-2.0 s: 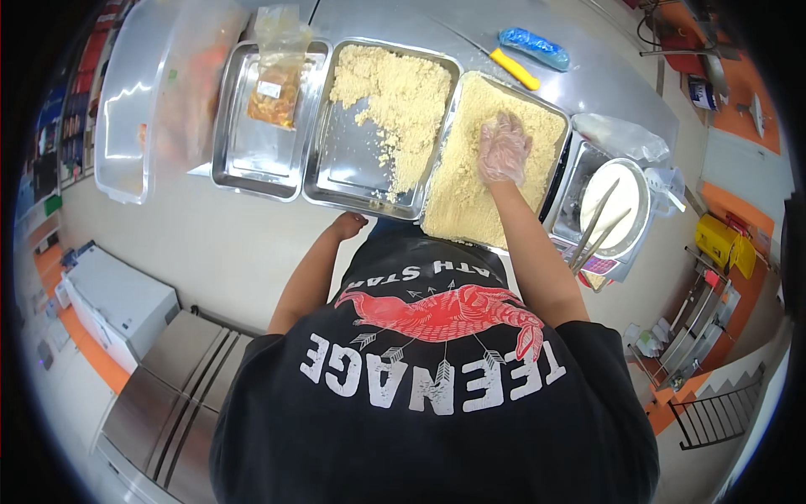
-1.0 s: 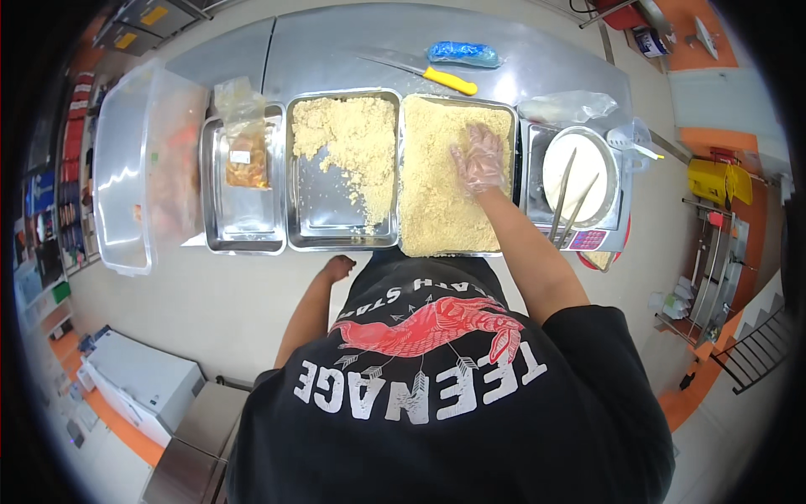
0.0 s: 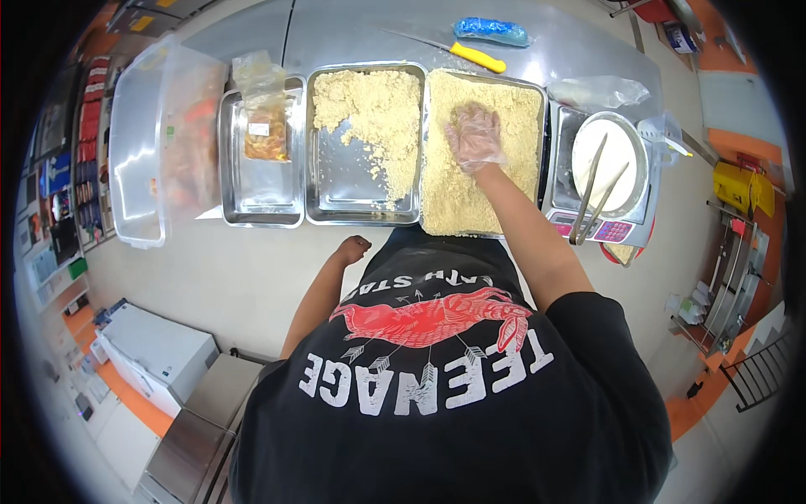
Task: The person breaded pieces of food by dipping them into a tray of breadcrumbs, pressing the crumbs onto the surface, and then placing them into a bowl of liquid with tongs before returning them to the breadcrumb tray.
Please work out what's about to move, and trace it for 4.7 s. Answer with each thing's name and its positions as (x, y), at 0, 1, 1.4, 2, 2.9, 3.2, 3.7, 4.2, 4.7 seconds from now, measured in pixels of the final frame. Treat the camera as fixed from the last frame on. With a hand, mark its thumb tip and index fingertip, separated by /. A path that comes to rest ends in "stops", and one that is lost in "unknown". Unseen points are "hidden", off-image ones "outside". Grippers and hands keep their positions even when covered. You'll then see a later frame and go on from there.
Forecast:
right hand: (451, 125)/(464, 105) (493, 112)/(502, 104) (518, 110)/(529, 107) (492, 100)/(508, 98) (474, 116)/(505, 100) (466, 119)/(496, 100) (487, 114)/(509, 109) (494, 127)/(514, 127) (509, 152)/(506, 127)

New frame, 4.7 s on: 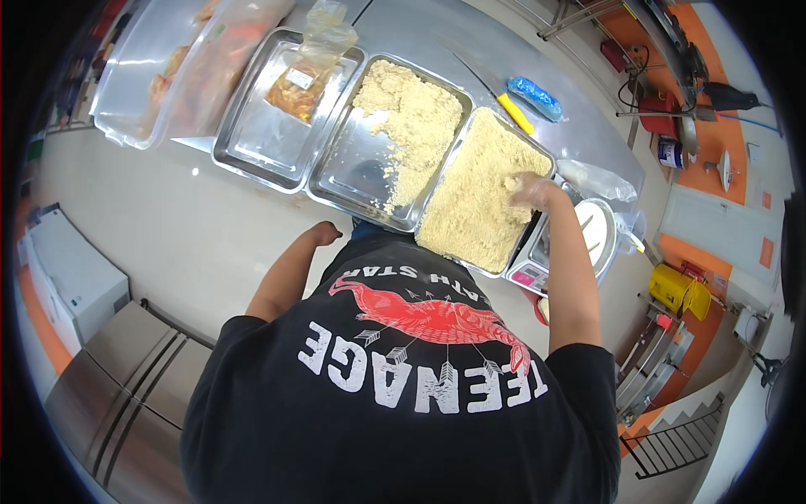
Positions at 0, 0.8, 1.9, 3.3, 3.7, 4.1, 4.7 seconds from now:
breaded food piece: (514, 192) (490, 171) (490, 171) hidden hidden hidden hidden
left hand: (333, 236)/(339, 235) (328, 230)/(327, 230) (316, 235)/(324, 233) (326, 227)/(327, 227) (319, 243)/(323, 243) (329, 235)/(330, 237) (322, 240)/(321, 242)
right hand: (514, 201)/(515, 180) (473, 202)/(486, 184) (451, 235)/(450, 219) (520, 163)/(522, 163) (519, 139)/(531, 150) (515, 141)/(530, 149) (452, 196)/(455, 186)

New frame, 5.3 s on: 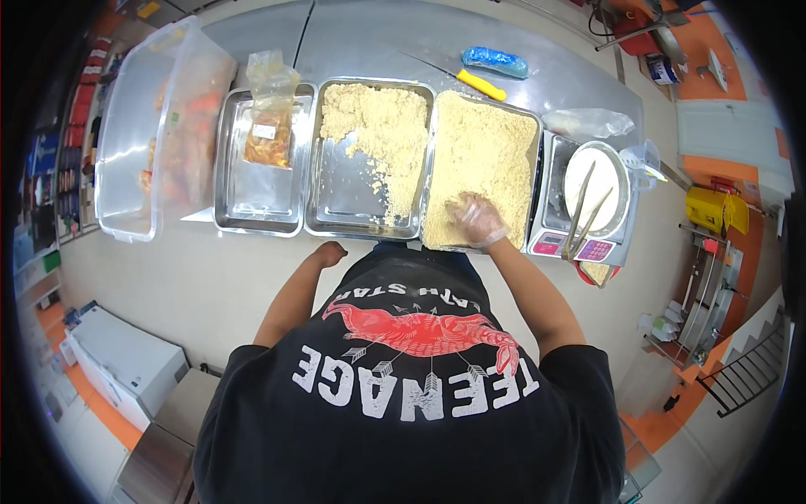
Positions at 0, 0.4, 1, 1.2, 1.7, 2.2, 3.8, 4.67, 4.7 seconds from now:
left hand: (341, 254)/(345, 254) (340, 259)/(345, 257) (341, 255)/(346, 254) (343, 261)/(347, 261) (350, 255)/(350, 258) (347, 255)/(345, 258) (352, 258)/(350, 261) (341, 269)/(338, 271) (340, 268)/(338, 270)
right hand: (453, 221)/(450, 203) (483, 178)/(493, 170) (476, 125)/(492, 118) (459, 123)/(484, 107) (453, 139)/(476, 116) (496, 135)/(509, 132) (463, 118)/(476, 106) (441, 132)/(446, 118) (440, 131)/(446, 118)

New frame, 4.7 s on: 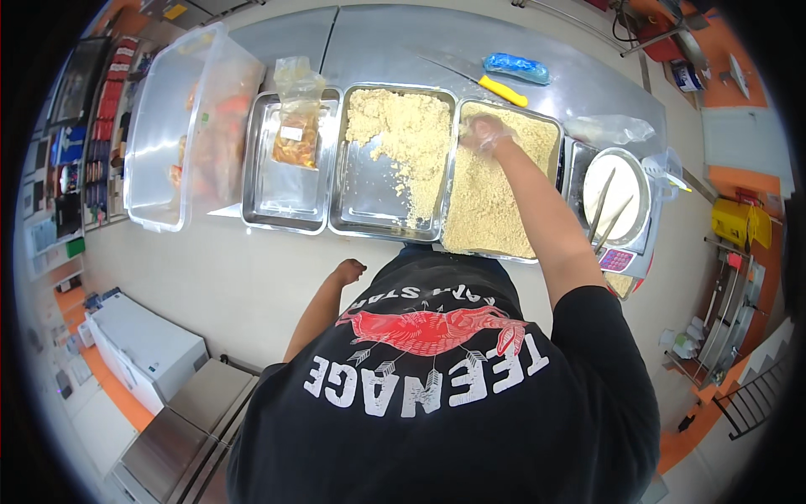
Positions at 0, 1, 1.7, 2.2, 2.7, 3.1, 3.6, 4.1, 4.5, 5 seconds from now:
left hand: (365, 268)/(363, 269) (371, 258)/(371, 256) (380, 254)/(379, 256) (389, 254)/(390, 256) (448, 278)/(457, 282) (429, 267)/(429, 263) (355, 296)/(350, 297) (384, 259)/(384, 262) (364, 272)/(364, 275) (372, 264)/(370, 268)
right hand: (464, 137)/(470, 124) (515, 127)/(532, 126) (485, 160)/(493, 147) (467, 231)/(468, 219) (490, 200)/(498, 199) (506, 159)/(518, 150) (474, 152)/(496, 131) (533, 133)/(532, 151) (528, 126)/(524, 133) (520, 162)/(509, 147)

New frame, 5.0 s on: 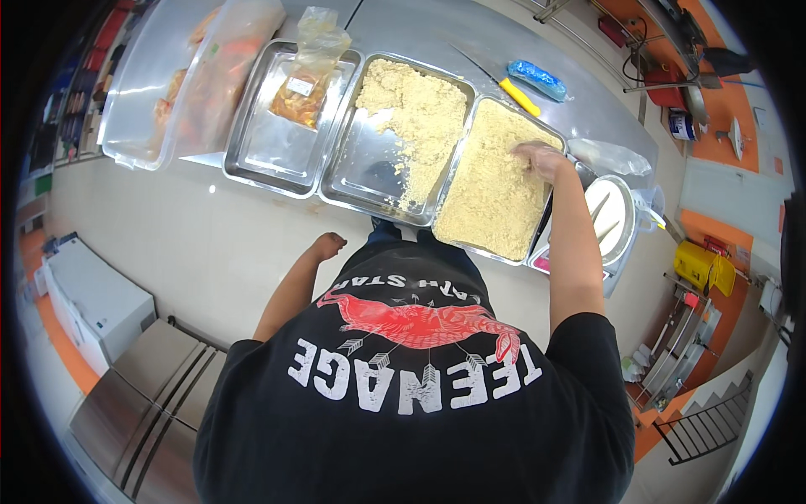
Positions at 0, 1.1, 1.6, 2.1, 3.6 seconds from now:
breaded food piece: (520, 161) (537, 139) (499, 172) stops
left hand: (344, 240)/(341, 244) (346, 230)/(349, 231) (327, 246)/(333, 242) (339, 226)/(343, 225) (351, 236)/(350, 240)
right hand: (520, 167)/(512, 150) (551, 147)/(556, 127) (501, 207)/(517, 193) (503, 205)/(520, 197) (510, 119)/(515, 120)

